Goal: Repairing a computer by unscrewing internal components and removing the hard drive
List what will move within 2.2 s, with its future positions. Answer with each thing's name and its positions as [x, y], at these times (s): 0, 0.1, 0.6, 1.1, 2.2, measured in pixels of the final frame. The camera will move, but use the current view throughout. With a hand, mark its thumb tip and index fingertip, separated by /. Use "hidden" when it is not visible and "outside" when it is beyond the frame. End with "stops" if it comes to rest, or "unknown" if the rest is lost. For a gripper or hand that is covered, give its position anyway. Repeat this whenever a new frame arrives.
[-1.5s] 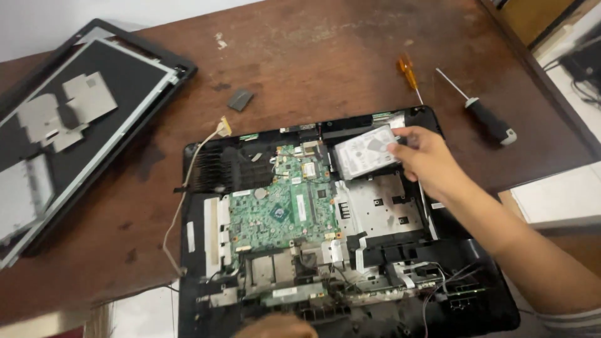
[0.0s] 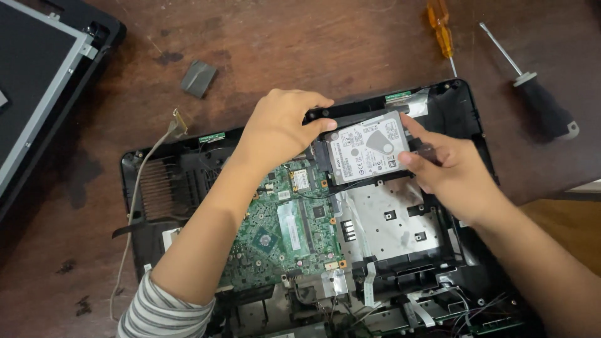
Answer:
right hand: [402, 153]/[402, 119] [402, 156]/[400, 117] [409, 153]/[414, 112] [402, 146]/[406, 111] [395, 148]/[394, 123]

